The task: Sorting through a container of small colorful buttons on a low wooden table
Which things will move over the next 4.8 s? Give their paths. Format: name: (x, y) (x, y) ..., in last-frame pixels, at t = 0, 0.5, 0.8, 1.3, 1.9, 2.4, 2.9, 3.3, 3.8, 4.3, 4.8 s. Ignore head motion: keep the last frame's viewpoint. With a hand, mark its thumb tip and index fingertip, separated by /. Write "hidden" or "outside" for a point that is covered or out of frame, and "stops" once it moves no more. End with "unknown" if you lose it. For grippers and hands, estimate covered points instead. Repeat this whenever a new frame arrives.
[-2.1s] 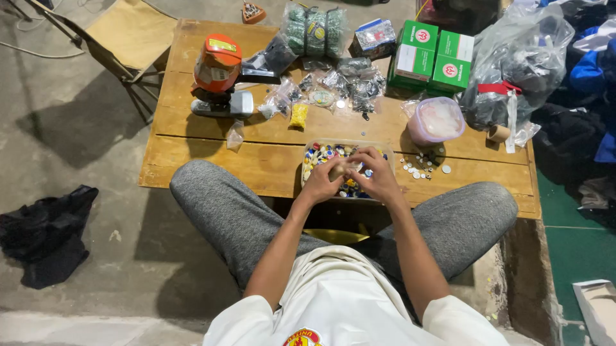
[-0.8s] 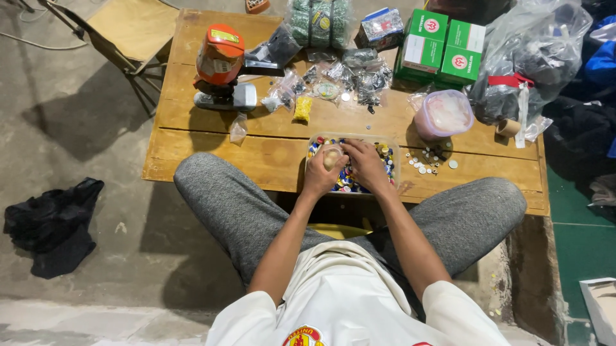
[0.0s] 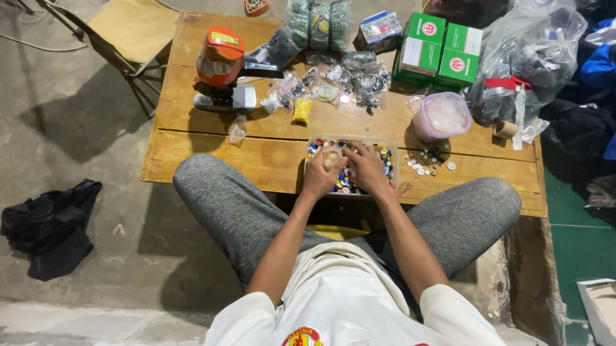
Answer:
small clear bag of beige buttons: (331, 160) (330, 159) (331, 158) (336, 162) (339, 166) (343, 161) (344, 161) (344, 161) (341, 160) (338, 161) (337, 163)
left hand: (347, 159)/(338, 154) (347, 159)/(339, 155) (346, 159)/(338, 155) (353, 165)/(343, 157) (353, 169)/(344, 164) (350, 170)/(348, 153) (350, 165)/(349, 157) (349, 164)/(352, 155) (345, 172)/(348, 154) (344, 173)/(346, 158) (342, 175)/(346, 159)
right hand: (351, 161)/(342, 149) (353, 155)/(349, 143) (348, 155)/(348, 148) (357, 158)/(358, 149) (351, 160)/(346, 157) (357, 158)/(353, 155) (353, 162)/(352, 153) (353, 163)/(351, 156) (351, 164)/(349, 152) (346, 164)/(344, 154) (342, 168)/(340, 158)

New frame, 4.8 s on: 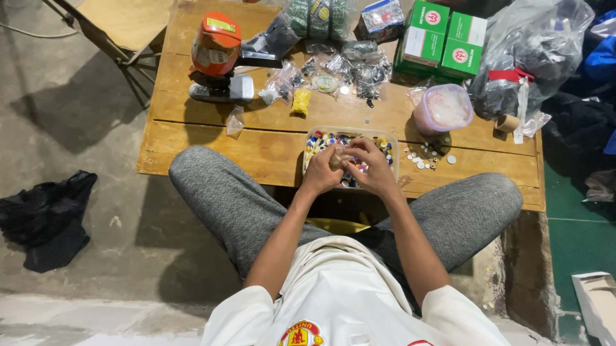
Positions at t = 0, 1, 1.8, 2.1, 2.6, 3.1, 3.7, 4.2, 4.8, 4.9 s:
left hand: (341, 169)/(346, 153) (340, 147)/(339, 146) (341, 149)/(335, 146) (342, 149)/(337, 146) (348, 152)/(338, 148) (347, 154)/(337, 145) (349, 159)/(341, 148) (348, 159)/(340, 147) (351, 164)/(346, 151) (347, 170)/(347, 154)
right hand: (342, 162)/(340, 151) (346, 163)/(342, 154) (360, 158)/(357, 147) (354, 163)/(351, 157) (364, 155)/(364, 140) (357, 165)/(354, 159) (355, 161)/(354, 152) (354, 161)/(357, 151) (355, 151)/(360, 141) (351, 155)/(357, 147)

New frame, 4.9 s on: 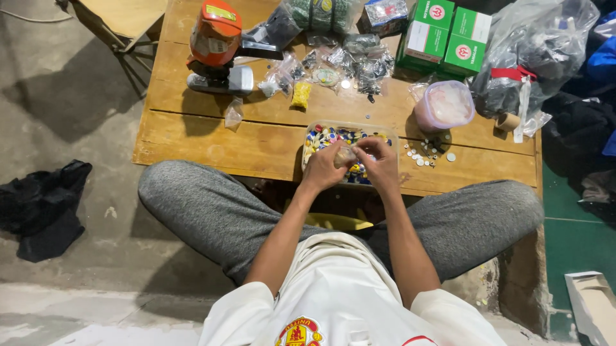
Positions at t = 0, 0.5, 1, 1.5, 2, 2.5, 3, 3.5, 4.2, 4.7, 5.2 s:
right hand: (352, 150)/(358, 142) (343, 158)/(346, 150) (357, 153)/(356, 144) (358, 150)/(359, 142) (352, 155)/(354, 149) (354, 152)/(354, 145) (355, 153)/(353, 148) (348, 154)/(347, 146) (346, 155)/(344, 152) (345, 157)/(352, 154) (349, 156)/(355, 154)

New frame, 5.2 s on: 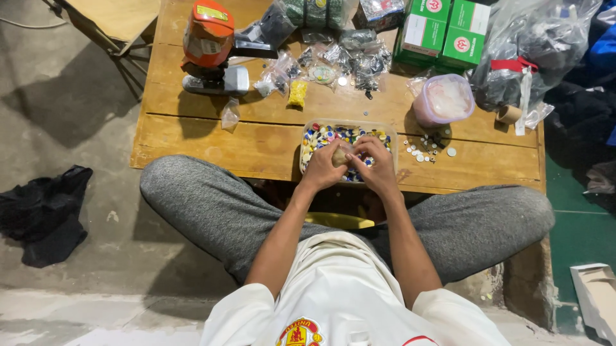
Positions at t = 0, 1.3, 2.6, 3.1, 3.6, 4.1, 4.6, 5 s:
small clear bag of beige buttons: (340, 155) (323, 142) (343, 154) (340, 153) (341, 150) (341, 154) (341, 150) (336, 148)
left hand: (347, 166)/(349, 151) (335, 138)/(329, 135) (346, 163)/(348, 149) (347, 163)/(350, 143) (353, 158)/(353, 143) (350, 156)/(355, 147) (351, 155)/(352, 145) (345, 148)/(345, 140)
right hand: (346, 154)/(352, 151) (362, 148)/(357, 140) (352, 150)/(356, 142) (347, 151)/(345, 144) (351, 147)/(352, 139) (350, 150)/(353, 145) (352, 148)/(352, 141) (360, 142)/(359, 136)

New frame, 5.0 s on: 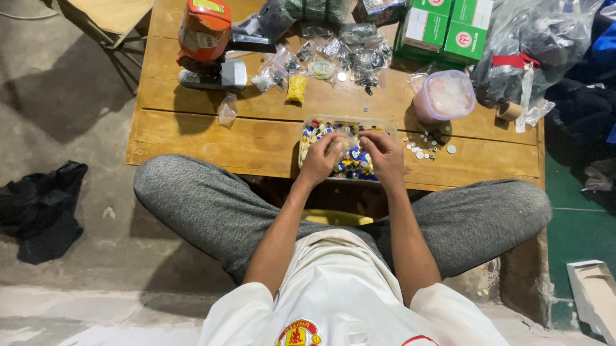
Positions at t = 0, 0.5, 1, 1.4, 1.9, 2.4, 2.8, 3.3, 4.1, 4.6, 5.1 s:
left hand: (344, 145)/(345, 137) (345, 142)/(336, 132) (344, 141)/(337, 129) (351, 146)/(340, 130) (354, 148)/(343, 130) (354, 151)/(346, 132) (349, 157)/(347, 134) (347, 154)/(346, 135) (349, 148)/(345, 138) stops
right hand: (360, 139)/(359, 133) (369, 140)/(367, 133) (351, 135)/(351, 128) (350, 134)/(348, 130) (354, 138)/(352, 130) (359, 136)/(359, 129) (352, 143)/(348, 140) (350, 145)/(351, 137) (353, 139)/(351, 131) (334, 130)/(321, 123) (316, 139)/(313, 132)

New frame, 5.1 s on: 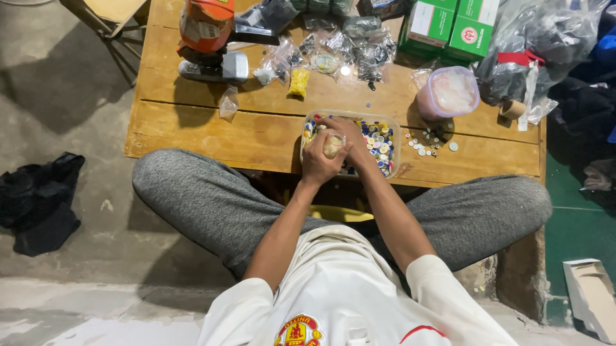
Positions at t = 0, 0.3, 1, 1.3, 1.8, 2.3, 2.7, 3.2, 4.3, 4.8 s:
small clear bag of beige buttons: (333, 145) (334, 144) (336, 143) (337, 144) (339, 144) (340, 143) (341, 143) (343, 148) (325, 96) (334, 93)
left hand: (352, 144)/(339, 139) (353, 144)/(339, 138) (355, 145)/(341, 136) (356, 145)/(343, 137) (350, 152)/(346, 136) (349, 144)/(347, 135) (350, 142)/(348, 133) (345, 136)/(349, 133) (341, 138)/(339, 127) (354, 144)/(356, 134)
right hand: (318, 134)/(315, 126) (322, 139)/(319, 125) (361, 139)/(356, 128) (366, 138)/(364, 128) (352, 138)/(346, 134) (352, 141)/(354, 134) (353, 141)/(358, 127) (352, 137)/(352, 132) (334, 83)/(334, 82) (337, 77)/(339, 78)

